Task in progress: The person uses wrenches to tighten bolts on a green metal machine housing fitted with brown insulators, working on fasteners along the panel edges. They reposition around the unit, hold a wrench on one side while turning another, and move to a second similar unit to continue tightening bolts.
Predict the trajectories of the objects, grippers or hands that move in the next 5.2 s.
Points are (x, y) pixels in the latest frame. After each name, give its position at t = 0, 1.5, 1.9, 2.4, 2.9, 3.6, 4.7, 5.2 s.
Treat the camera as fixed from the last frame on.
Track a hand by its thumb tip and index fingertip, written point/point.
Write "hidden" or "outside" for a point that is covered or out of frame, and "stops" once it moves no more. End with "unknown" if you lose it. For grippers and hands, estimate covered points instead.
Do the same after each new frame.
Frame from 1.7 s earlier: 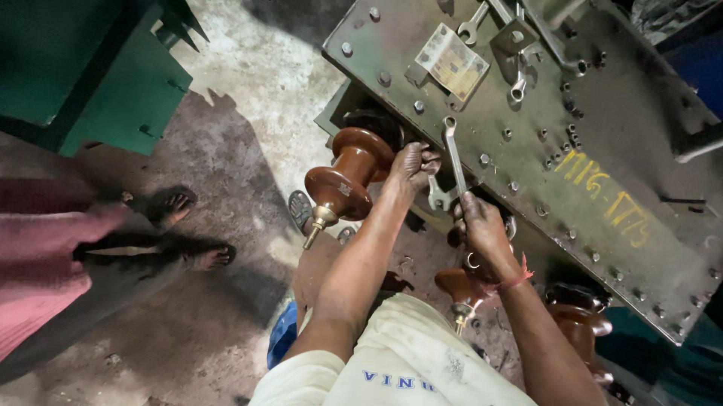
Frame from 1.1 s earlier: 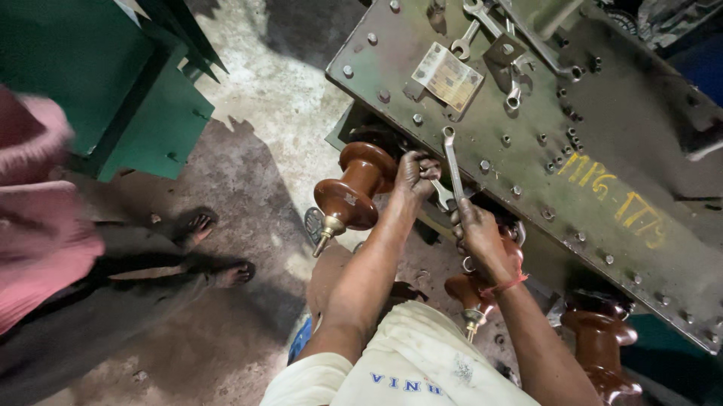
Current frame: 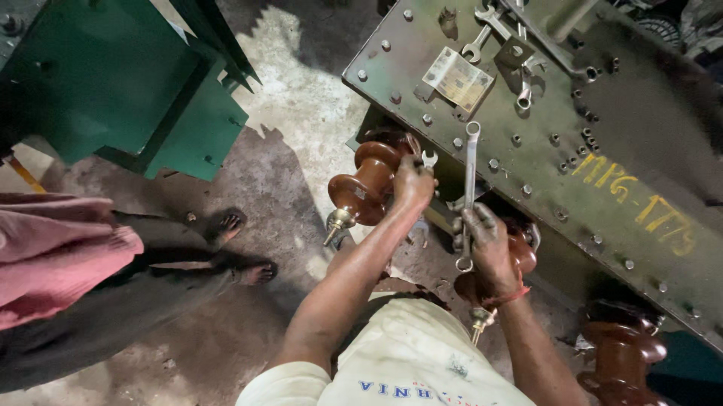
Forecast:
long silver double-ended ring wrench: (469, 196) (510, 124) (471, 185) (493, 145) (520, 117) (501, 129) (501, 122) (512, 107)
short silver open-ended wrench: (425, 194) (429, 181) (438, 187) (436, 190) (438, 179) (439, 177) (435, 178) (431, 175)
left hand: (429, 164)/(423, 158) (437, 144)/(435, 133) (446, 151)/(445, 145) (444, 131)/(437, 143) (452, 116)/(443, 139) (451, 114)/(436, 132) (448, 112)/(435, 131) (440, 109)/(435, 128)
right hand: (464, 211)/(455, 211) (502, 117)/(501, 116) (470, 181)/(463, 195) (499, 138)/(500, 142) (519, 115)/(536, 111) (496, 128)/(509, 127) (489, 131)/(505, 129) (500, 110)/(512, 110)

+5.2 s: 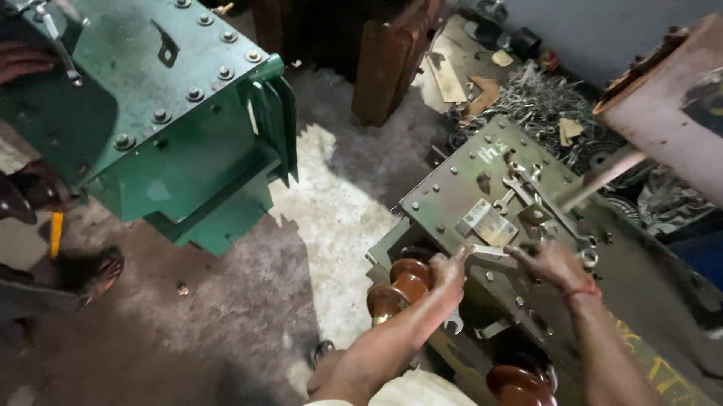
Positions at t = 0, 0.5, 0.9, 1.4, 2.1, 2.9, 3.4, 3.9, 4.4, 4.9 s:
long silver double-ended ring wrench: (526, 257) (525, 260) (499, 299) (503, 301) (521, 260) (497, 290) (508, 264) (516, 267) (486, 297) (513, 276)
left hand: (467, 247)/(460, 261) (468, 245)/(458, 260) (470, 246)/(462, 261) (474, 243)/(467, 260) (474, 242)/(461, 256) (470, 242)/(454, 254) (468, 241)/(452, 251) (471, 242)/(453, 253) (469, 235)/(452, 252) (471, 235)/(446, 245)
right hand: (517, 258)/(525, 259) (512, 256)/(524, 264) (502, 306)/(510, 309) (501, 293)/(515, 297) (530, 251)/(536, 254) (490, 265)/(497, 269) (506, 248)/(515, 253) (514, 252)/(523, 258) (490, 246)/(499, 253) (486, 247)/(497, 253)

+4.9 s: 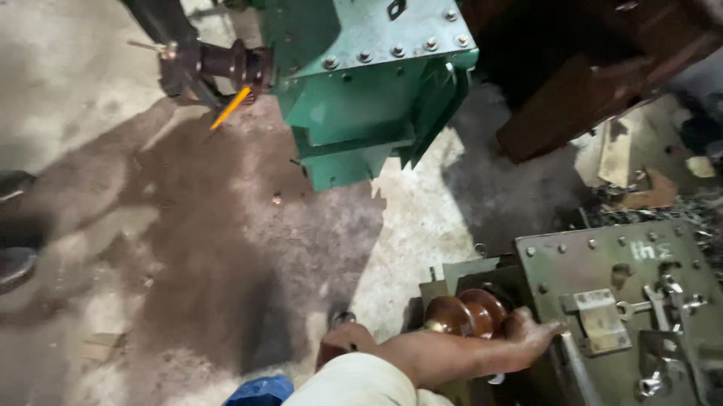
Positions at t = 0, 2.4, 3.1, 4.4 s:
long silver double-ended ring wrench: (587, 389) (577, 338) outside (513, 397)
short silver open-ended wrench: (506, 360) hidden (488, 361) (485, 350)
left hand: (572, 319)/(535, 311) (543, 299)/(526, 324) (543, 327)/(513, 345) (525, 326)/(518, 345)
right hand: (576, 341)/(583, 355) (559, 324)/(564, 341) outside (508, 397)/(500, 392)

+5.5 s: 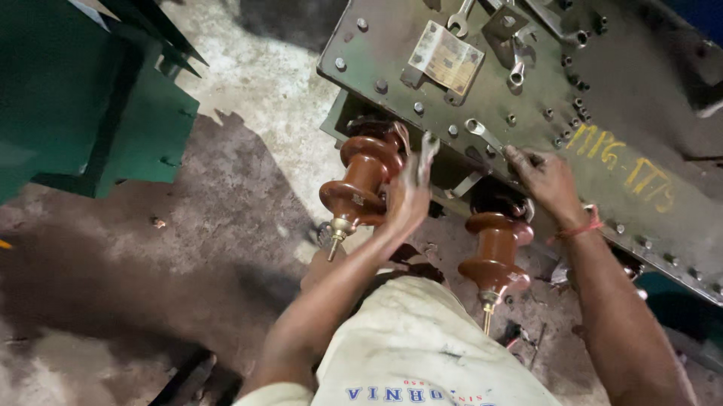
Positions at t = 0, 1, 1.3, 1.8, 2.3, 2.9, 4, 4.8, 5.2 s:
long silver double-ended ring wrench: (523, 168) (458, 197) (534, 146) (477, 188) (521, 165) (535, 133) (544, 131) (523, 124) (542, 110)
short silver open-ended wrench: (425, 169) (429, 170) (435, 166) (444, 191) (440, 190) (429, 181) (429, 178) (432, 170) (433, 169)
left hand: (425, 164)/(426, 154) (441, 141)/(443, 134) (446, 146)/(445, 139) (451, 152)/(448, 148) (448, 150)/(445, 143) (441, 147)/(440, 141) (440, 139)/(443, 138) (462, 111)/(457, 130) (462, 105)/(450, 125)
right hand: (509, 152)/(516, 171) (470, 165)/(460, 164) (507, 137)/(512, 139) (477, 164)/(467, 169) (485, 138)/(492, 142) (496, 129)/(497, 132) (503, 130)/(507, 133) (491, 120)/(504, 114) (523, 113)/(528, 113)

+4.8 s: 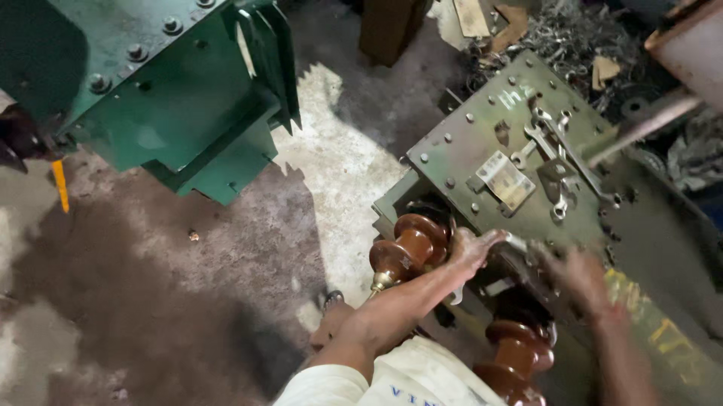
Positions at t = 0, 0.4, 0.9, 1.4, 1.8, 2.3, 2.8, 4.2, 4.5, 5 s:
long silver double-ended ring wrench: (556, 261) (573, 255) (564, 241) (557, 243) (578, 264) (558, 274) (487, 320) (557, 295) (507, 325) (546, 290)
left hand: (503, 232)/(495, 246) (504, 228)/(489, 241) (511, 222)/(500, 234) (508, 223)/(501, 232) (509, 223)/(489, 226) (482, 243)/(476, 256) (485, 242)/(480, 250) (491, 236)/(483, 244) (482, 238)/(483, 242) (483, 228)/(487, 236)
right hand: (528, 248)/(540, 247) (556, 251)/(560, 254) (557, 240)/(579, 234) (547, 237)/(562, 223) (567, 270)/(594, 271) (561, 296)/(588, 304) (493, 338)/(498, 357) (550, 299)/(564, 321) (503, 337)/(529, 341) (540, 305)/(566, 309)

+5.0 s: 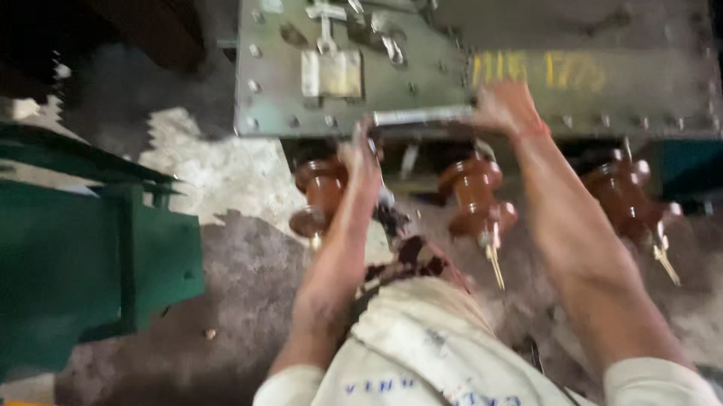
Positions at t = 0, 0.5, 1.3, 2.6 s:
long silver double-ended ring wrench: (443, 114) (451, 102) (454, 130) (436, 168)
short silver open-ended wrench: (378, 175) (381, 180) (381, 178) (379, 205)
left hand: (358, 117)/(369, 118) (368, 123)/(370, 143) (367, 123)/(373, 134) (386, 176)/(379, 174)
right hand: (446, 130)/(471, 113) (461, 118)/(475, 99) (463, 138)/(470, 116) (440, 188)/(434, 190)

